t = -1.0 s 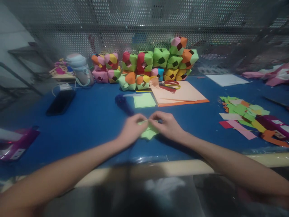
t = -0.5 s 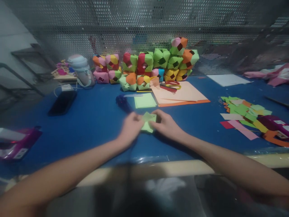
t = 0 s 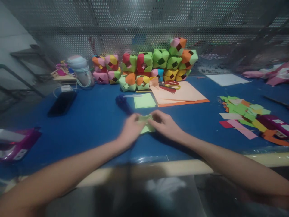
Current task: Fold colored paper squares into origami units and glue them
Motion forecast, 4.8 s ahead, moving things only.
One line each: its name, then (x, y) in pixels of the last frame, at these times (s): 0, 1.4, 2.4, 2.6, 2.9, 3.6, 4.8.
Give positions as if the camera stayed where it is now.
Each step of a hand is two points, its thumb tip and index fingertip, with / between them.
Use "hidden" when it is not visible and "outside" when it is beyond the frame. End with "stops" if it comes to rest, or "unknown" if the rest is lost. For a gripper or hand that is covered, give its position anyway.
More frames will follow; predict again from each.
light green folded origami unit: (146, 124) (137, 117) (138, 120) stops
dark blue hot glue gun: (123, 103) (139, 101) (152, 122) (152, 122) (153, 122) (154, 123) (156, 122)
left hand: (147, 122)/(144, 121) (136, 120)/(135, 116) (136, 120)/(139, 116) stops
right hand: (150, 121)/(150, 121) (142, 110)/(141, 110) (155, 126)/(157, 129) (155, 127)/(156, 129) (156, 127)/(156, 128) (157, 127)/(158, 129) (157, 126)/(159, 130)

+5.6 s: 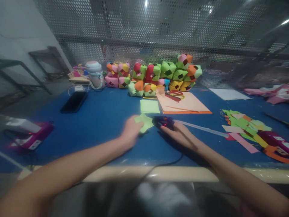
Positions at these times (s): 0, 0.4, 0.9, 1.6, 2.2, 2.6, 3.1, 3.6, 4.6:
light green folded origami unit: (145, 123) (149, 129) (159, 146) (162, 147) (161, 149) (161, 149) (163, 143) (160, 144) (149, 126)
left hand: (144, 125)/(144, 119) (149, 131)/(149, 125) (161, 143)/(159, 141) (161, 138)/(159, 140) (163, 138)/(161, 142) (162, 139)/(160, 142) (160, 135)/(157, 138) (163, 138)/(162, 137) (148, 126)/(146, 124)

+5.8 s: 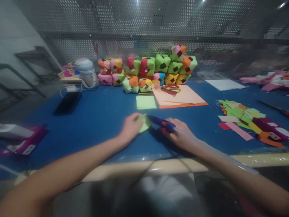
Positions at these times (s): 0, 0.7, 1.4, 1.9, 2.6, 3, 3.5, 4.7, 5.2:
light green folded origami unit: (144, 123) (144, 123) (144, 121) (146, 123) (153, 133) (155, 133) (153, 136) (144, 117) (127, 107)
dark blue hot glue gun: (163, 124) (163, 124) (168, 118) (166, 117) (163, 115) (163, 115) (163, 115) (168, 116) (158, 116)
left hand: (143, 122)/(145, 119) (143, 122)/(146, 119) (143, 121)/(143, 117) (146, 123)/(144, 118) (153, 125)/(151, 125) (153, 126)/(152, 126) (152, 128)/(151, 129) (138, 112)/(137, 112) (124, 104)/(123, 104)
right hand: (162, 128)/(162, 128) (162, 129)/(162, 128) (164, 122)/(163, 122) unknown

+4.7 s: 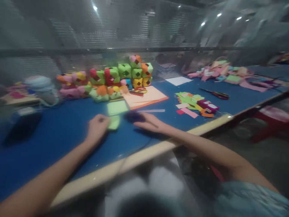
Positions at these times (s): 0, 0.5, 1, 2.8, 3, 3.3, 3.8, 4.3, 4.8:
light green folded origami unit: (113, 123) (97, 118) (125, 96) (125, 99) stops
dark blue hot glue gun: (135, 117) (125, 119) hidden (93, 120) (81, 117) stops
smartphone: (23, 128) (23, 128) (23, 128) hidden (21, 129) (19, 126) (32, 104) (27, 106) (22, 103)
left hand: (109, 120)/(109, 121) (95, 116)/(94, 116) (122, 95)/(122, 94) unknown
right hand: (135, 125)/(135, 119) (127, 123)/(124, 123) unknown

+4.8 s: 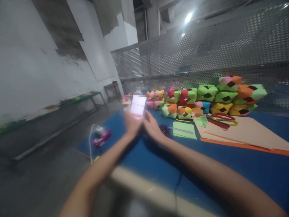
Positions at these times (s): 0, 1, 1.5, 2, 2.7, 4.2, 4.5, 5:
dark blue hot glue gun: (165, 130) (165, 130) (165, 130) (165, 130) (168, 132) (157, 125) stops
smartphone: (138, 107) (127, 117) (127, 115) stops
light green paper square: hidden hidden hidden hidden hidden (183, 128) (183, 128) (180, 136)
left hand: (142, 116)/(130, 104) (132, 123)/(124, 116) unknown
right hand: (143, 120)/(142, 109) (189, 158)/(181, 146) (190, 159)/(183, 147) (190, 157)/(183, 147) (172, 139)/(173, 138) (186, 136)/(189, 139) (189, 136)/(189, 139) (193, 149)/(187, 146)

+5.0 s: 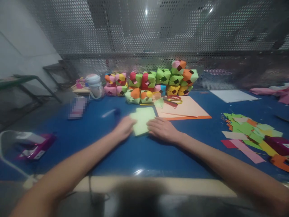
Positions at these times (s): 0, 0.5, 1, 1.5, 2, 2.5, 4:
light green paper square: (141, 123) (151, 130) (157, 126) (156, 132) (157, 132) (157, 141) (156, 142)
left hand: (140, 121)/(141, 117) (144, 126)/(145, 125) (138, 122)/(139, 122) (146, 129)/(145, 128) (147, 130)/(146, 128) (144, 133)/(145, 135) (141, 134)/(144, 137)
right hand: (151, 133)/(147, 131) (155, 127)/(155, 127) (163, 119)/(164, 121) (167, 117)/(167, 122) (182, 117)/(183, 122) (165, 136)/(163, 137) (164, 138)/(161, 138)

